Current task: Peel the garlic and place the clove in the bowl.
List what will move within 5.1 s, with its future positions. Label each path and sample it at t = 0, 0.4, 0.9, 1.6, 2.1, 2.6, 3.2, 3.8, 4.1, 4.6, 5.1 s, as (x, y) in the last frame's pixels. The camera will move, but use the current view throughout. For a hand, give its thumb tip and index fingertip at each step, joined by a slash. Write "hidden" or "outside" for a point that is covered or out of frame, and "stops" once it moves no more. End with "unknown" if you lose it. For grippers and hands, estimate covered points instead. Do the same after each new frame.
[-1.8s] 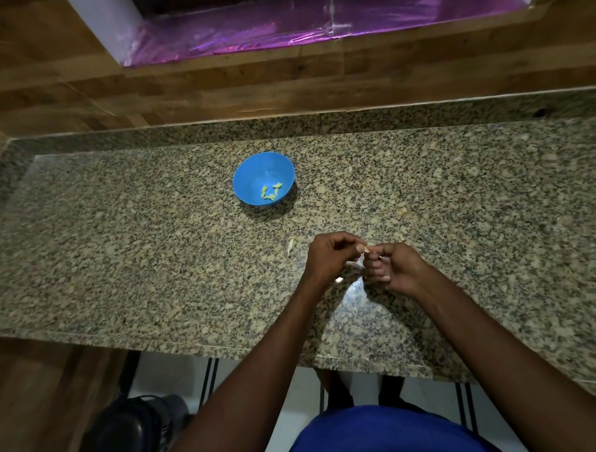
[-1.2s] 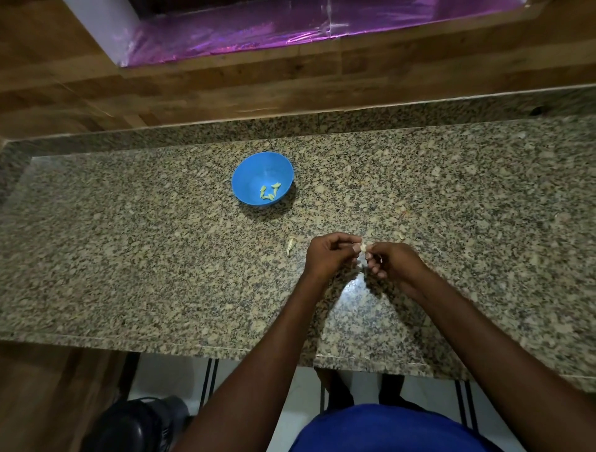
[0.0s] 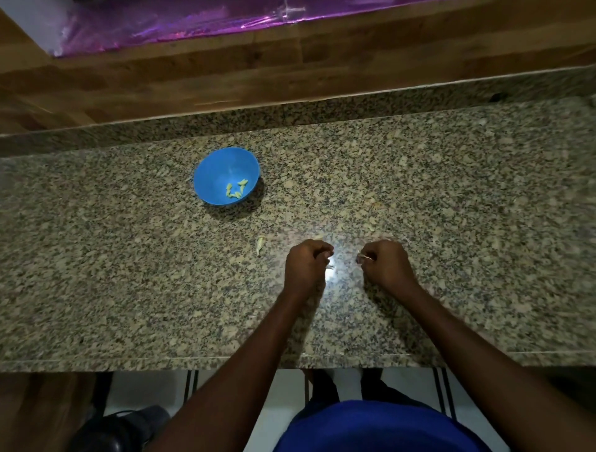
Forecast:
papery garlic skin scraps: (365, 257) (383, 257) (358, 259) (351, 266) (369, 266) (364, 268) (361, 280) (359, 294) (351, 300) (272, 339) outside
left hand: (325, 255)/(331, 252) (367, 245)/(377, 220) (300, 262)/(300, 251) (329, 278)/(319, 255) (356, 274)/(346, 262) (328, 289)/(334, 289) (322, 290)/(326, 290) (299, 307)/(298, 304) (310, 313)/(309, 314) (240, 350)/(240, 351) outside
right hand: (363, 261)/(362, 265) (392, 261)/(381, 260) (366, 264)/(365, 269) (360, 272)/(366, 279) (375, 273)/(371, 269) (368, 274)/(376, 280) (365, 285)/(366, 287) (360, 296)/(360, 297) (360, 303)/(357, 306) (275, 337)/(276, 343) outside

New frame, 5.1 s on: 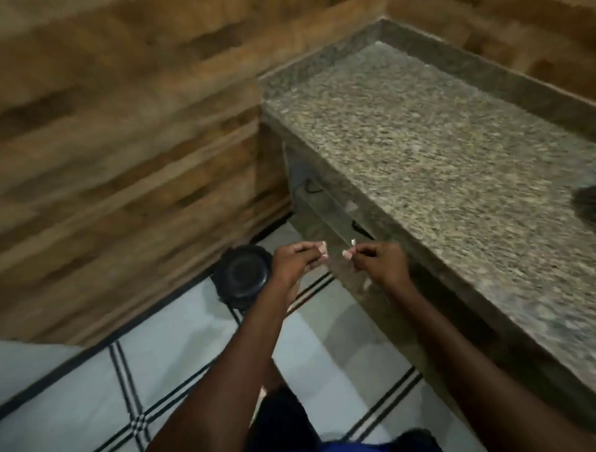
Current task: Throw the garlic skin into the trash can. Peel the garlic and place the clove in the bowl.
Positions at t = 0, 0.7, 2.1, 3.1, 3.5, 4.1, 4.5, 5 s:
papery garlic skin scraps: (350, 247) (207, 234) hidden hidden hidden hidden hidden hidden
left hand: (325, 252)/(325, 248) (182, 244)/(182, 239) (244, 265)/(249, 274) (347, 192)/(357, 197) outside outside outside (587, 259)/outside
right hand: (345, 255)/(347, 256) (209, 243)/(206, 240) (248, 252)/(243, 260) (375, 205)/(364, 216) outside outside outside outside

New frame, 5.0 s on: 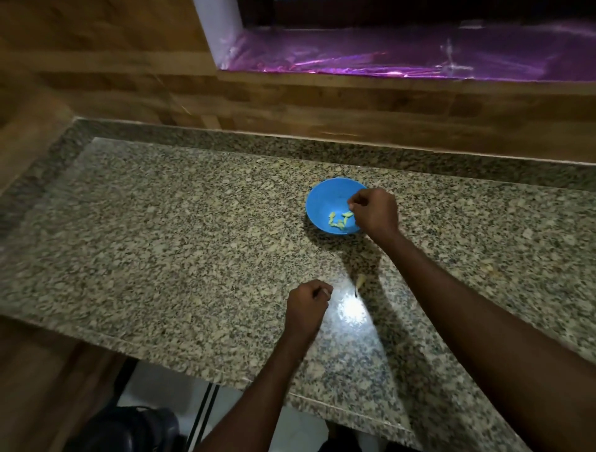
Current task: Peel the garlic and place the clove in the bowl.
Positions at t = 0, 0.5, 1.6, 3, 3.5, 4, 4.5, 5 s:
small garlic clove: (352, 206) (332, 215) stops
slender garlic clove: (359, 281) (371, 286) (429, 294) (432, 301) (428, 303) (407, 296) (442, 323) hidden
left hand: (322, 291)/(332, 291) (363, 288)/(370, 285) (430, 303)/(431, 284) (431, 316)/(435, 295) (421, 315)/(426, 305) (398, 295)/(400, 296) (443, 329)/(441, 327) (406, 327)/(414, 314)
right hand: (353, 206)/(350, 207) (385, 295)/(380, 297) (433, 303)/(432, 304) (442, 308)/(439, 316) (439, 307)/(440, 321) (421, 302)/(416, 307) (445, 322)/(445, 328) (459, 318)/(461, 322)

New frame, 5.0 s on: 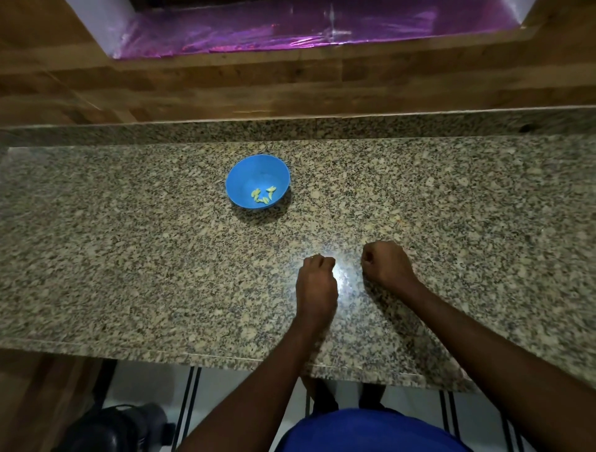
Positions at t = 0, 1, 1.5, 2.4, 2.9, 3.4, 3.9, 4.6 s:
left hand: (325, 281)/(332, 269) (331, 270)/(338, 255) (330, 273)/(338, 254) (357, 263)/(357, 259) (357, 254)/(360, 251) (355, 259)/(355, 255) (350, 257)/(349, 253) (355, 255)/(354, 254)
right hand: (368, 265)/(370, 268) (364, 259)/(365, 259) (362, 263)/(370, 263) (367, 266)/(368, 272) (368, 259)/(364, 267) (368, 259)/(360, 266) (367, 253)/(366, 267) (364, 255)/(367, 259)

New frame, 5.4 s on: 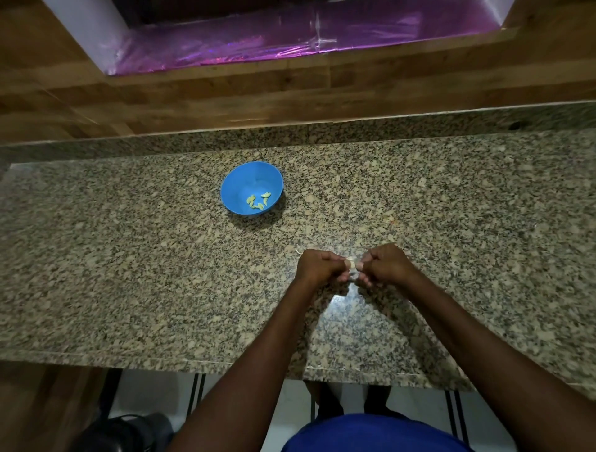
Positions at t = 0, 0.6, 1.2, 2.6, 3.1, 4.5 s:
slender garlic clove: (353, 266) (357, 257) (360, 258) (349, 255) (344, 260) (332, 239)
papery garlic skin scraps: hidden hidden hidden hidden (359, 253) (375, 237)
left hand: (348, 267)/(345, 268) (350, 256)/(349, 254) (353, 259)/(354, 256) (339, 259)/(345, 255) (342, 259)/(344, 255) (361, 264)/(353, 263)
right hand: (357, 265)/(361, 272) (365, 264)/(361, 264) (367, 264)/(362, 268) (356, 251)/(358, 262) (362, 255)/(358, 262) (381, 242)/(379, 241)

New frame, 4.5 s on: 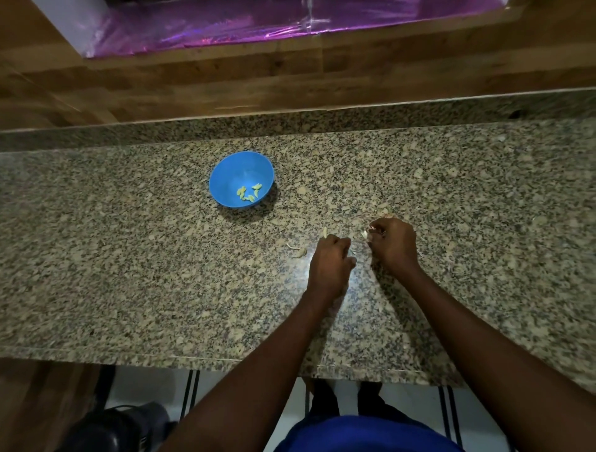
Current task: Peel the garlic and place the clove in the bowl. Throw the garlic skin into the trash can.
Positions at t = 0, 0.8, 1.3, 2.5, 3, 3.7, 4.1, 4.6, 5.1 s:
papery garlic skin scraps: (369, 231) (373, 261) (383, 275) outside outside outside outside hidden hidden
left hand: (354, 259)/(346, 258) (331, 275)/(340, 277) (349, 309)/(351, 303) outside outside outside outside outside/(84, 451) outside
right hand: (375, 236)/(372, 235) (379, 266)/(372, 264) (381, 279)/(378, 282) outside outside outside outside (85, 447)/outside outside

